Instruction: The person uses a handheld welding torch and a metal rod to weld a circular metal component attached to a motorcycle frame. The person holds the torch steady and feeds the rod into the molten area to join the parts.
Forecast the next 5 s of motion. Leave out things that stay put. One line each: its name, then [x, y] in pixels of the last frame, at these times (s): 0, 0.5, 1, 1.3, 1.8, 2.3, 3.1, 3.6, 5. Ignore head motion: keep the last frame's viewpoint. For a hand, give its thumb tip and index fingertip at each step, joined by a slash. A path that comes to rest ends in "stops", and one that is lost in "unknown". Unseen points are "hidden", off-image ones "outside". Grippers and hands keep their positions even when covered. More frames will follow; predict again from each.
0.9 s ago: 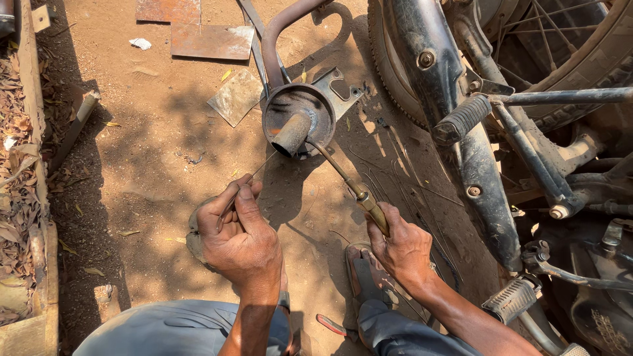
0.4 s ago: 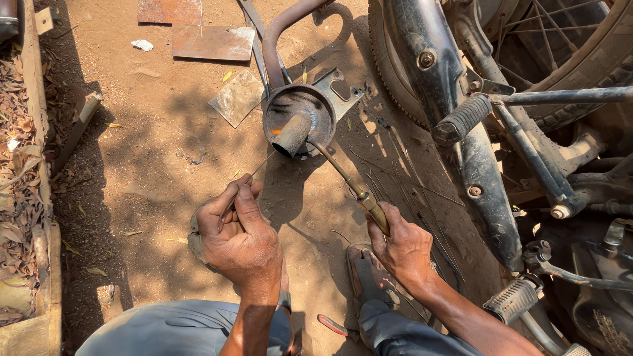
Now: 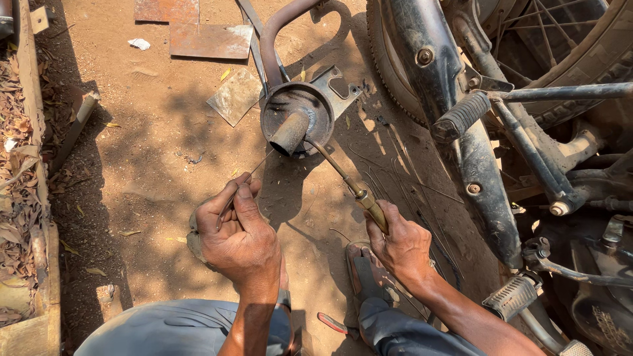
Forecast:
brass-handled gas welding torch: [361, 195] [361, 195] [427, 191] [456, 191] [469, 188] outside [468, 251] [410, 237] [409, 242]
thin metal filler rod: [247, 178] [247, 178] [231, 182] [230, 191] [324, 334] hidden [164, 328] [217, 235] [216, 222]
left hand: [244, 189]/[234, 186] [245, 190]/[235, 187] [231, 194]/[217, 195] [225, 199]/[206, 200] [359, 273]/[358, 280] unknown
right hand: [368, 221]/[376, 204] [368, 221]/[376, 203] [420, 223]/[427, 208] [439, 222]/[446, 207] [442, 226]/[447, 217] outside [487, 312]/[508, 311] [436, 279]/[448, 278] [436, 284]/[447, 285]

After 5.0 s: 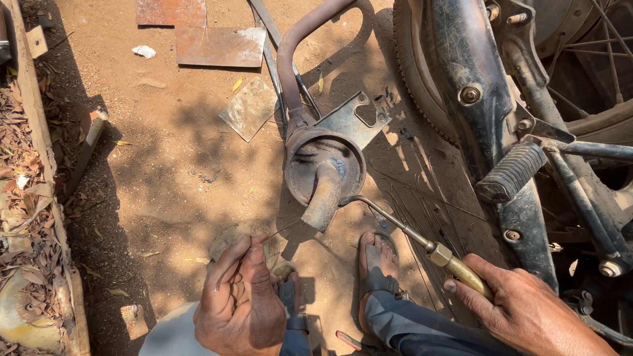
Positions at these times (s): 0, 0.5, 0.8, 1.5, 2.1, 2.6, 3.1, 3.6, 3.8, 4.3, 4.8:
brass-handled gas welding torch: [430, 247] [447, 241] [438, 252] [440, 257] [436, 255] [433, 252] [430, 251] stops
thin metal filler rod: [255, 245] [260, 245] [264, 243] [252, 267] [261, 256] [265, 249] [264, 250] [266, 246] stops
left hand: [258, 252]/[246, 244] [253, 257]/[238, 247] [252, 262]/[239, 250] [226, 280]/[256, 270] [258, 271]/[249, 263] [260, 264]/[248, 253] [260, 265]/[253, 252] [264, 261]/[253, 246] [264, 263]/[255, 248] [267, 261]/[255, 247] [261, 263]/[247, 250]
right hand: [457, 291]/[465, 290] [467, 284]/[476, 289] [464, 295]/[472, 292] [469, 300]/[474, 298] [462, 299]/[469, 295] [460, 293]/[468, 288] [458, 291]/[463, 289] [455, 291]/[458, 285] [455, 291]/[459, 286] [453, 297]/[463, 290] [452, 301]/[470, 306]

